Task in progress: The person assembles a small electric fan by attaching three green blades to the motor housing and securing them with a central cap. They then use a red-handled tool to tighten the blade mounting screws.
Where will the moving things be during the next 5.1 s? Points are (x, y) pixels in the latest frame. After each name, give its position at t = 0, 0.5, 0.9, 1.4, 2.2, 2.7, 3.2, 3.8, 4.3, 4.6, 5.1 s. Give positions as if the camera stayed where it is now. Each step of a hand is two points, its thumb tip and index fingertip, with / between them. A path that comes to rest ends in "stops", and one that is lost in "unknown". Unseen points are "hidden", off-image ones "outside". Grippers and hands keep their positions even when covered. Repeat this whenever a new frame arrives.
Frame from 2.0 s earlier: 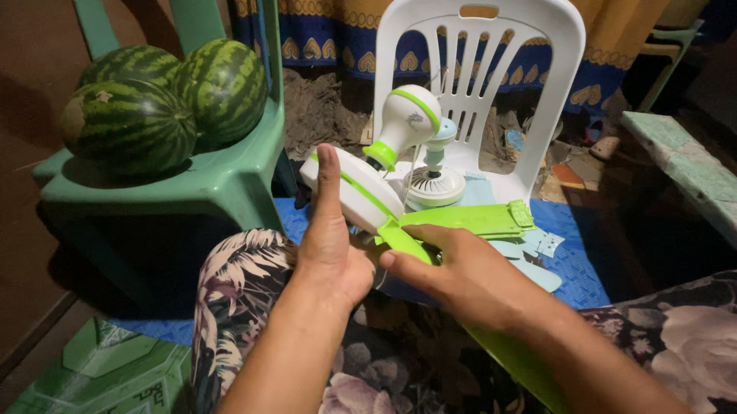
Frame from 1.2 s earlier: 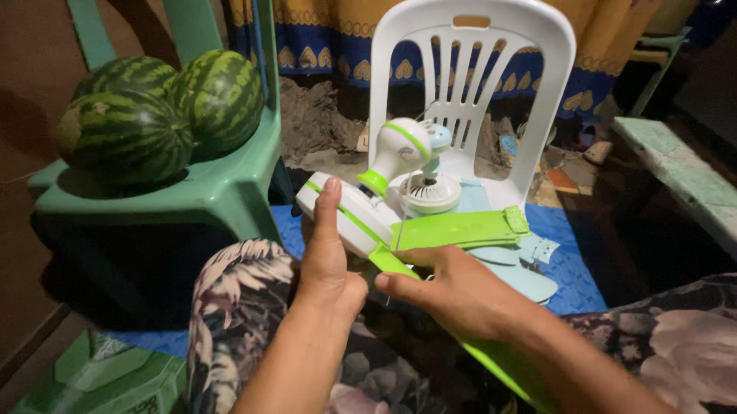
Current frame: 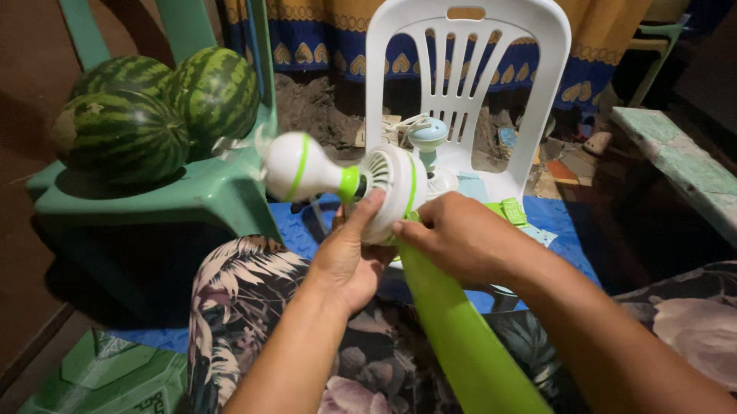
white and green fan motor: (355, 184) (345, 188) (345, 187) (352, 172) (342, 184) (340, 188) (338, 170) (337, 140) (349, 164) (345, 152) (341, 168)
green fan blade: (463, 338) (458, 324) (453, 330) (449, 328) (436, 336) (428, 345) (428, 331) (422, 325) (411, 343) (413, 345) (389, 350)
left hand: (376, 198)/(374, 186) (355, 159)/(386, 169) (360, 157)/(376, 166) (358, 183)/(368, 186) (346, 203)/(365, 201) (343, 205)/(361, 205) (333, 185)/(371, 186) (347, 161)/(289, 154) (392, 194)/(324, 143) (384, 172)/(322, 157) (356, 163)/(319, 161)
right hand: (396, 229)/(422, 245) (378, 227)/(410, 242) (388, 229)/(407, 266) (393, 219)/(384, 264) (373, 234)/(381, 264) (369, 243)/(372, 263) (363, 228)/(377, 244) (364, 211)/(350, 224) (364, 249)/(369, 278) (354, 234)/(361, 256) (347, 245)/(348, 266)

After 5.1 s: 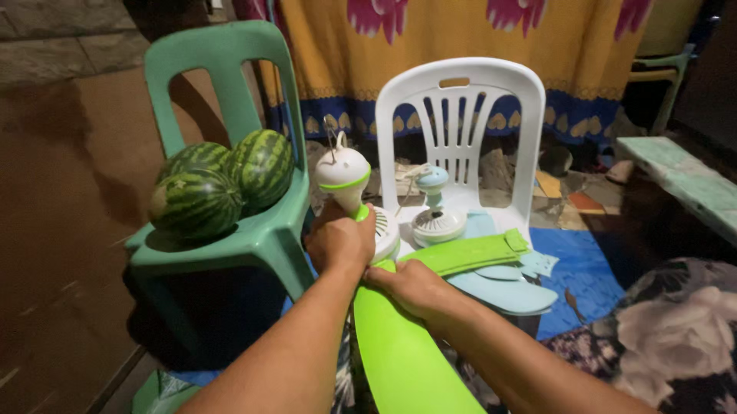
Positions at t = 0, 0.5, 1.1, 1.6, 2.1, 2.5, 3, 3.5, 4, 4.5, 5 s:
white and green fan motor: (359, 212) (349, 204) (348, 205) (351, 209) (380, 202) (361, 209) (359, 205) (378, 206) (374, 205) (375, 209) (356, 192)
green fan blade: (403, 356) (391, 355) (386, 355) (386, 354) (398, 350) (396, 351) (387, 348) (390, 350) (384, 350) (380, 351) (381, 339)
left hand: (370, 206)/(342, 208) (357, 203)/(333, 198) (359, 205)/(331, 200) (362, 208)/(332, 215) (390, 204)/(360, 206) (368, 209)/(340, 203) (371, 209)/(342, 205) (389, 209)/(364, 202) (387, 207)/(363, 200) (386, 214)/(356, 215) (380, 197)/(346, 180)
right hand: (364, 269)/(367, 288) (356, 284)/(359, 308) (356, 286)/(356, 305) (354, 287)/(358, 310) (374, 286)/(370, 311) (363, 265)/(364, 288) (363, 262)/(364, 289) (379, 265)/(374, 288) (374, 261)/(368, 284) (372, 267)/(367, 288) (368, 260)/(363, 286)

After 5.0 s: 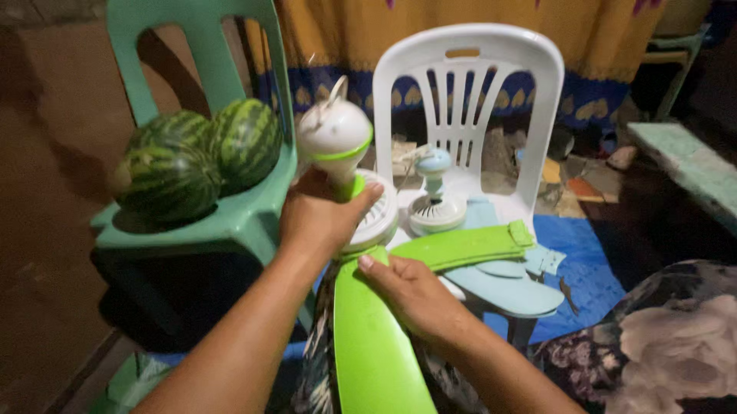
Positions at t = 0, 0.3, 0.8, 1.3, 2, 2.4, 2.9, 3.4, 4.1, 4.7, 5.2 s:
white and green fan motor: (351, 184) (358, 189) (363, 197) (353, 196) (323, 228) (322, 300) (308, 380) (299, 369) (295, 311) (377, 197) (333, 214)
green fan blade: (375, 350) (386, 350) (458, 342) (535, 234) (376, 119) (352, 186) (345, 271) (341, 267) (320, 186) (513, 180) (424, 127)
left hand: (379, 190)/(340, 169) (362, 184)/(342, 165) (367, 174)/(355, 170) (354, 171)/(351, 175) (314, 199)/(327, 207) (306, 278)/(317, 281) (297, 353)/(310, 358) (282, 349)/(294, 356) (277, 290)/(290, 287) (373, 182)/(359, 173) (316, 200)/(317, 201)
right hand: (363, 261)/(357, 290) (376, 262)/(364, 288) (390, 244)/(376, 271) (420, 197)/(424, 232) (410, 175)/(413, 151) (393, 224)/(391, 204) (381, 250)/(372, 249) (389, 259)/(378, 254) (391, 253)/(380, 248) (458, 209)/(458, 205) (476, 235)/(476, 218)

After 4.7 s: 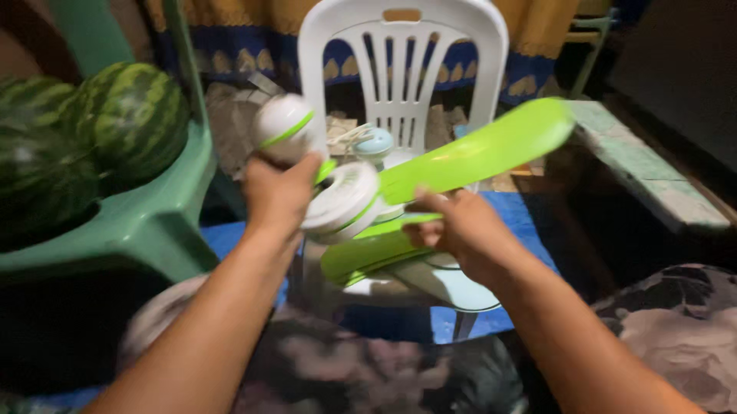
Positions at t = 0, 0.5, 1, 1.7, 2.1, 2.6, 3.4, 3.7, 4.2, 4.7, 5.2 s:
white and green fan motor: (322, 175) (269, 195) (270, 179) (286, 184) (297, 181) (330, 203) (365, 186) (365, 189) stops
green fan blade: (479, 154) (377, 88) (342, 85) (347, 109) (343, 127) (351, 146) (356, 128) (348, 140) (361, 136) stops
white and light blue fan motor: (375, 159) (375, 159) (379, 169) (401, 168) (407, 168) (417, 168) (412, 168) (419, 168) stops
left hand: (317, 156)/(299, 145) (246, 179)/(248, 179) (248, 162)/(231, 174) (282, 172)/(226, 175) (304, 165)/(250, 163) (346, 201)/(309, 193) (375, 184)/(348, 162) (374, 210)/(354, 182) (399, 270)/(395, 256) (428, 276)/(426, 268) (417, 283)/(417, 272)
right hand: (419, 189)/(418, 182) (438, 217)/(436, 197) (380, 178)/(411, 140) (404, 163)/(421, 141) (409, 163)/(426, 147) (415, 161)/(431, 142) (420, 162)/(431, 142) (442, 178)/(443, 162) (459, 248)/(452, 237) (475, 270)/(466, 265) (469, 301)/(459, 292)

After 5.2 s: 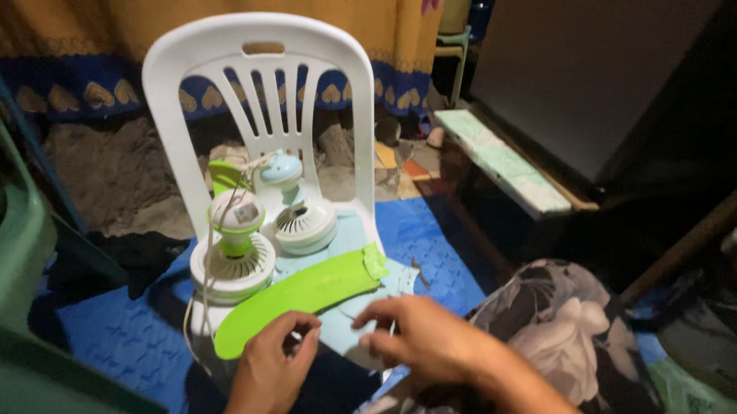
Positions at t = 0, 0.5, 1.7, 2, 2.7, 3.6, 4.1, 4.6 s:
left hand: (316, 331)/(314, 318) (303, 327)/(301, 316) (285, 328)/(283, 324) (288, 330)/(286, 326) (328, 311)/(321, 276) (397, 274)/(397, 265) (412, 285)/(411, 279) (428, 288)/(426, 286)
right hand: (365, 345)/(356, 334) (369, 365)/(367, 359) (331, 330)/(333, 340) (347, 324)/(347, 333) (370, 310)/(369, 294) (447, 309)/(444, 300) (448, 309)/(442, 307) (474, 311)/(469, 313)

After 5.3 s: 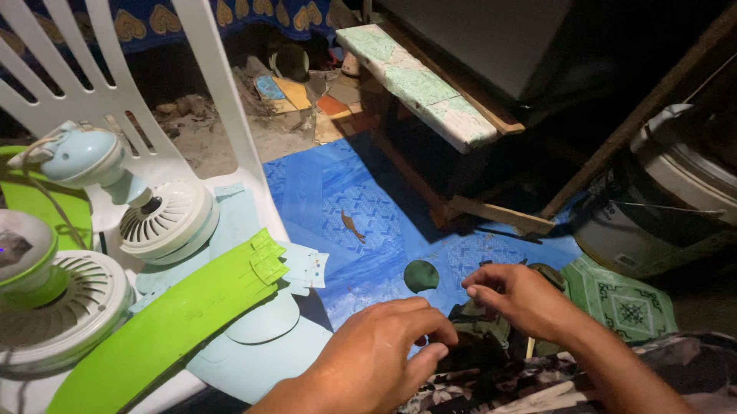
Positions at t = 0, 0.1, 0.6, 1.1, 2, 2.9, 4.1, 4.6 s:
olive green fabric bag: (497, 331) (497, 331) (497, 331) (497, 331) (512, 309) (449, 292) (370, 293) (390, 311)
left hand: (443, 356)/(444, 345) (442, 352)/(443, 342) (428, 346)/(435, 333) (406, 348)/(413, 334) (439, 357)/(439, 346) (380, 309)/(379, 299) (282, 364)/(282, 352) outside/(233, 400)
right hand: (469, 291)/(467, 288) (468, 289)/(469, 287) (459, 296)/(458, 292) (480, 291)/(481, 284) (476, 335)/(517, 298) (440, 296)/(443, 262) (339, 312)/(331, 287) (385, 284)/(382, 282)

